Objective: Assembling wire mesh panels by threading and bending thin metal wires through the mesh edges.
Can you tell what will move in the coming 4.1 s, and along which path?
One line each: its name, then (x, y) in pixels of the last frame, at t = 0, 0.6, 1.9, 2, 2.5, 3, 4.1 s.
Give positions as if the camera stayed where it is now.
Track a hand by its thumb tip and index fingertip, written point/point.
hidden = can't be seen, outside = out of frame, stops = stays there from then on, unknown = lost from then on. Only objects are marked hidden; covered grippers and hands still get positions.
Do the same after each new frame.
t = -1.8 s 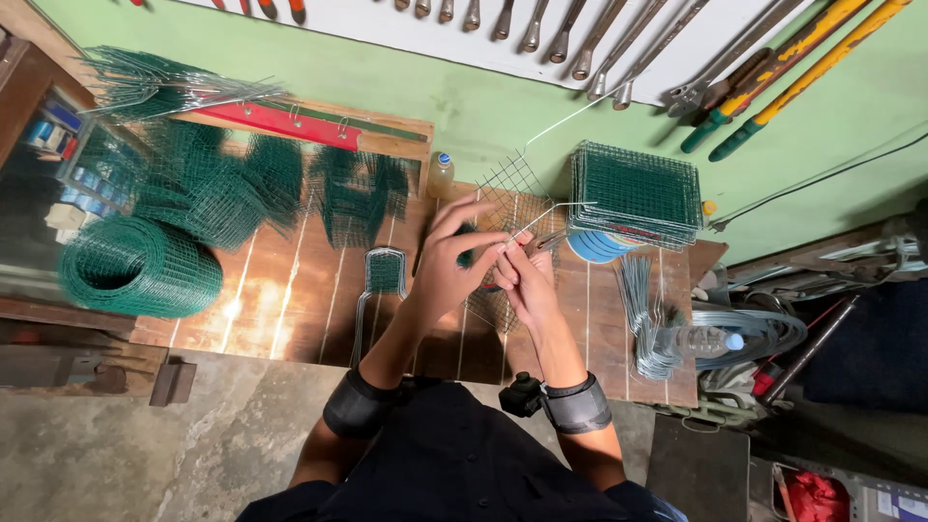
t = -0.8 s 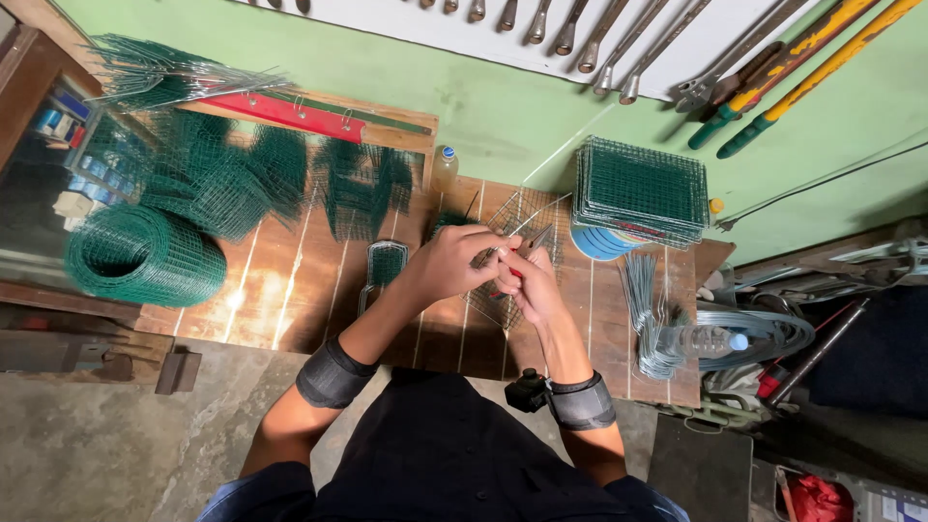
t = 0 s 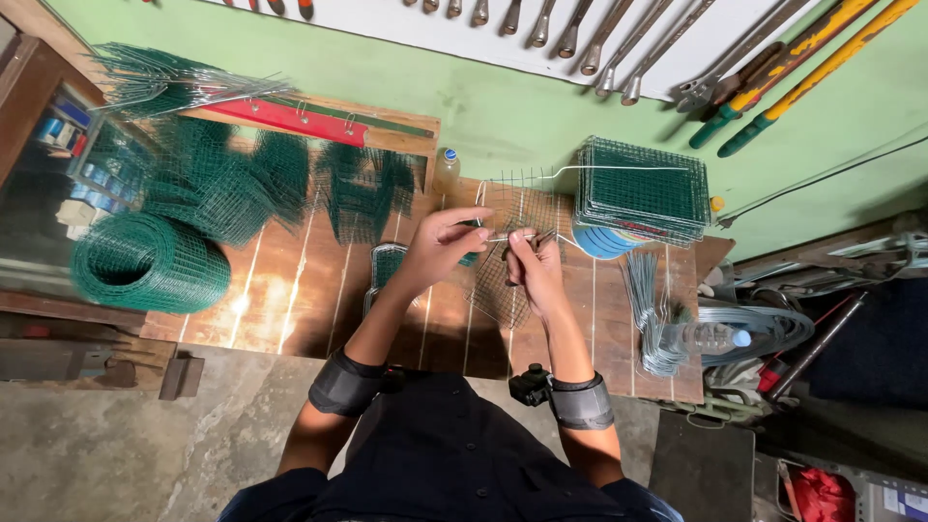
bent wire frame with small mesh panel: (515, 204) (503, 208) (480, 191) (479, 190) (476, 189) (490, 208) (490, 212)
red-handled pliers: (531, 249) (510, 256) (480, 253) (479, 254) (479, 247) (512, 244) (473, 252)
left hand: (481, 235)/(487, 209) (476, 236)/(482, 215) (462, 236)/(463, 210) (462, 235)/(463, 208) (460, 236)/(461, 209) (458, 243)/(464, 219) (461, 234)/(460, 222)
right hand: (517, 233)/(514, 246) (484, 242)/(483, 246) (482, 252)/(471, 245) (478, 249)/(474, 250) (470, 244)/(468, 243) (477, 252)/(482, 241) (476, 245)/(475, 263)

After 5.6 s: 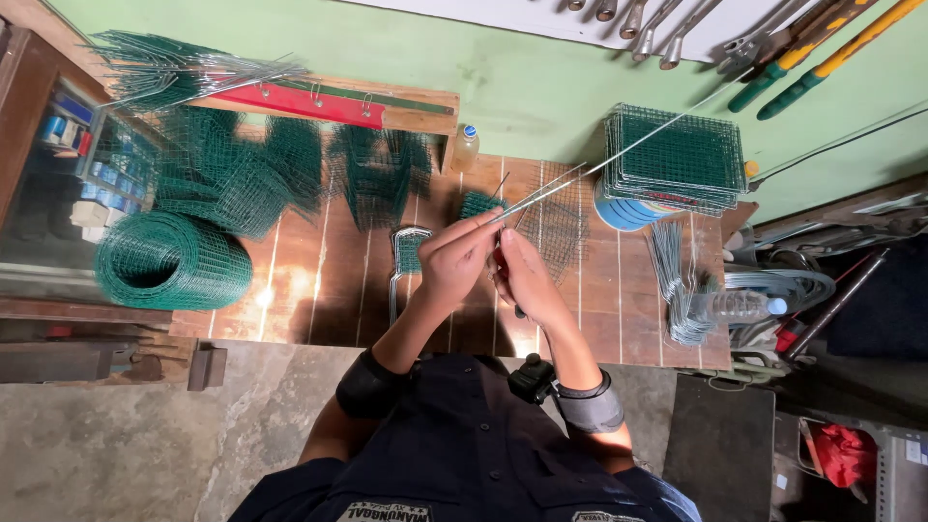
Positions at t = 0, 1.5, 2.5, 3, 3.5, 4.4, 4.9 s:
bent wire frame with small mesh panel: (525, 200) (527, 209) (509, 176) (529, 186) (530, 189) (536, 197) (538, 206)
red-handled pliers: (502, 261) (536, 234) (548, 249) (569, 235) (579, 239) (583, 248) (590, 255)
left hand: (489, 224)/(494, 215) (492, 240)/(500, 213) (492, 227)/(490, 199) (507, 226)/(501, 191) (526, 229)/(518, 190) (539, 240)/(529, 202) (541, 243)/(530, 217)
right hand: (509, 233)/(498, 255) (510, 248)/(517, 237) (527, 242)/(531, 237) (561, 214)/(557, 213) (564, 222)/(563, 218) (573, 228)/(569, 229) (579, 236)/(574, 241)

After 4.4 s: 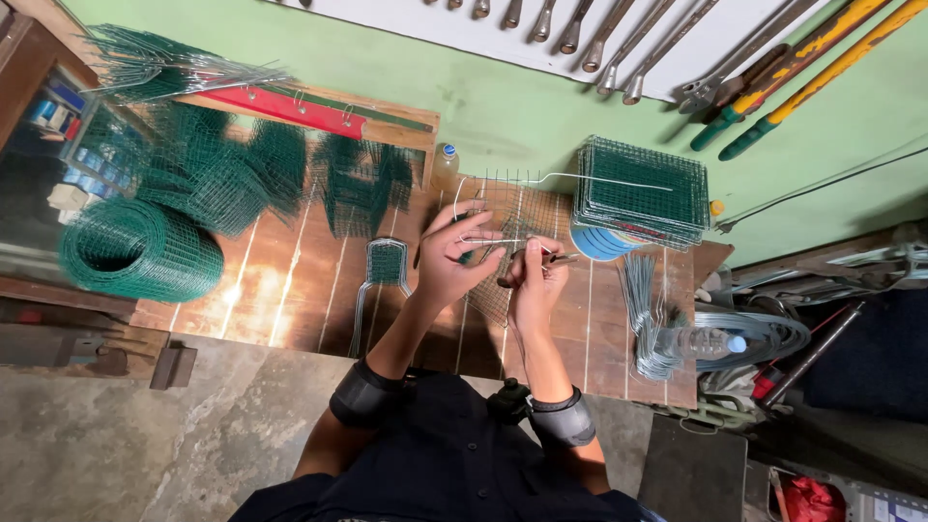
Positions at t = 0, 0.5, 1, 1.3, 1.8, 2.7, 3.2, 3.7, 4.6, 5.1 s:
bent wire frame with small mesh panel: (499, 210) (499, 219) (501, 214) (503, 215) (502, 216) (504, 214) (505, 208) (516, 216) (506, 216) (531, 238)
red-handled pliers: (542, 264) (548, 270) (545, 266) (543, 267) (539, 268) (520, 261) (525, 256) (525, 260) (528, 263) (548, 253)
left hand: (499, 252)/(491, 214) (500, 255)/(488, 228) (494, 259)/(484, 221) (494, 247)/(478, 204) (494, 244)/(472, 206) (503, 244)/(496, 219) (510, 243)/(502, 219) (508, 244)/(505, 224) (504, 247)/(497, 221) (508, 268)/(515, 234)
right hand: (533, 243)/(530, 244) (538, 252)/(534, 256) (534, 247)/(531, 243) (530, 247)/(529, 244) (526, 250)/(525, 248) (516, 252)/(513, 253) (521, 247)/(515, 248) (520, 248)/(520, 255) (518, 252)/(519, 258) (520, 267)/(531, 258)

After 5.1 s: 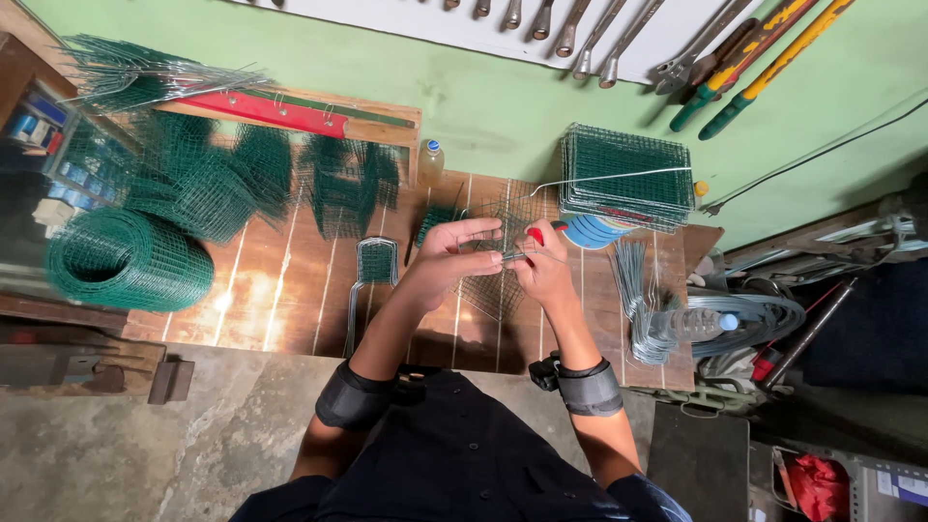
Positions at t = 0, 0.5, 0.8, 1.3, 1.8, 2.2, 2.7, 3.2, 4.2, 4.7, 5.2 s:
bent wire frame with small mesh panel: (515, 225) (496, 206) (503, 221) (494, 222) (486, 211) (478, 206) (470, 204) (461, 217) (472, 198) (483, 204) (479, 207)
red-handled pliers: (534, 239) (505, 254) (503, 248) (497, 253) (507, 259) (510, 262) (504, 259) (510, 228) (517, 223) (517, 231) (510, 236)
left hand: (493, 255)/(499, 222) (490, 233)/(484, 223) (484, 239)/(489, 239) (482, 240)/(482, 241) (483, 250)/(477, 225) (482, 251)/(476, 220) (479, 242)/(444, 197) (453, 236)/(426, 201) (437, 231)/(442, 208) (443, 240)/(440, 208) (439, 245)/(443, 181)
right hand: (505, 255)/(516, 246) (499, 252)/(505, 259) (501, 248)/(499, 261) (494, 248)/(486, 253) (499, 253)/(504, 257) (501, 253)/(509, 258) (511, 251)/(497, 244) (501, 223)/(499, 227) (500, 222)/(506, 204) (501, 217)/(501, 232) (500, 222)/(498, 230)

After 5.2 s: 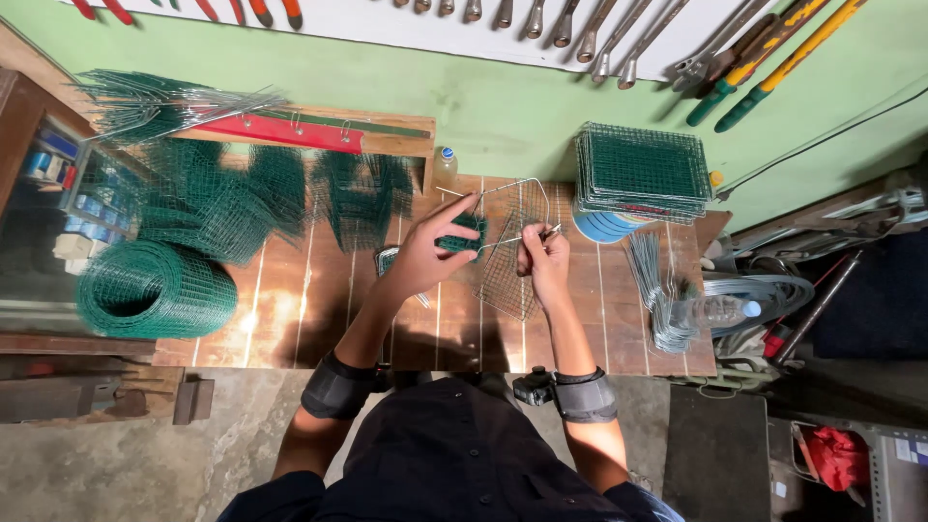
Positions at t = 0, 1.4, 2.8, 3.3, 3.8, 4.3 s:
red-handled pliers: (539, 242) (525, 266) (517, 269) (517, 267) (510, 266) (508, 266)
left hand: (476, 257)/(476, 193) (481, 272)/(472, 199) (485, 271)/(475, 202) (481, 261)/(473, 203) (479, 255)/(470, 198) (479, 255)/(454, 189)
right hand: (529, 228)/(527, 237) (489, 258)/(503, 251) (495, 263)/(497, 264) (491, 257)/(487, 262) (489, 251)/(483, 257) (494, 247)/(489, 255)

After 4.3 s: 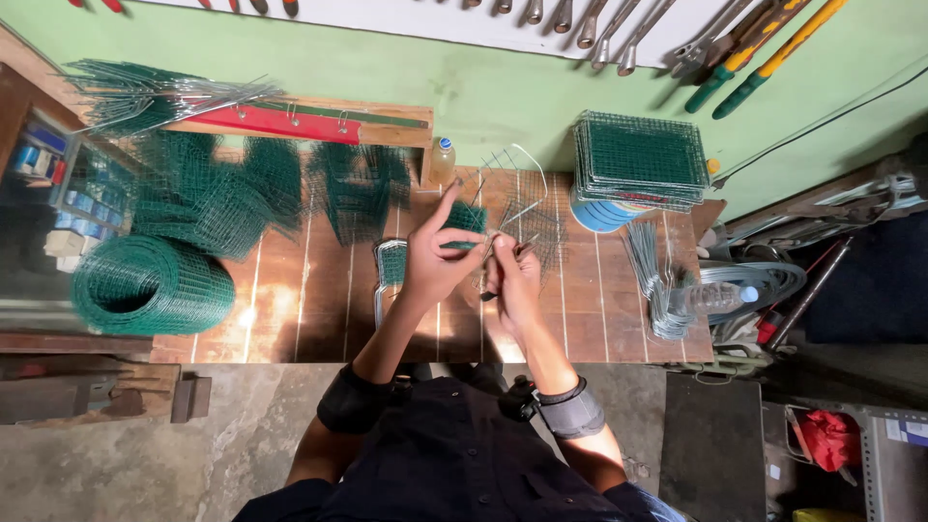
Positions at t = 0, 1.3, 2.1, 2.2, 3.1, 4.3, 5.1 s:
bent wire frame with small mesh panel: (505, 194) (517, 206) (513, 204) (516, 205) (516, 208) (526, 206) (528, 212)
red-handled pliers: (510, 261) (518, 243) (499, 260) (499, 274) (494, 278) (525, 271) (562, 267)
left hand: (482, 250)/(457, 183) (484, 257)/(467, 191) (484, 243)/(478, 192) (482, 241)/(484, 204) (481, 244)/(494, 213) (498, 269)/(470, 193) (492, 270)/(480, 192)
right hand: (496, 242)/(491, 250) (500, 254)/(500, 240) (501, 252)/(495, 269) (502, 248)/(489, 267) (502, 242)/(487, 265) (521, 267)/(522, 261) (530, 263)/(552, 239)

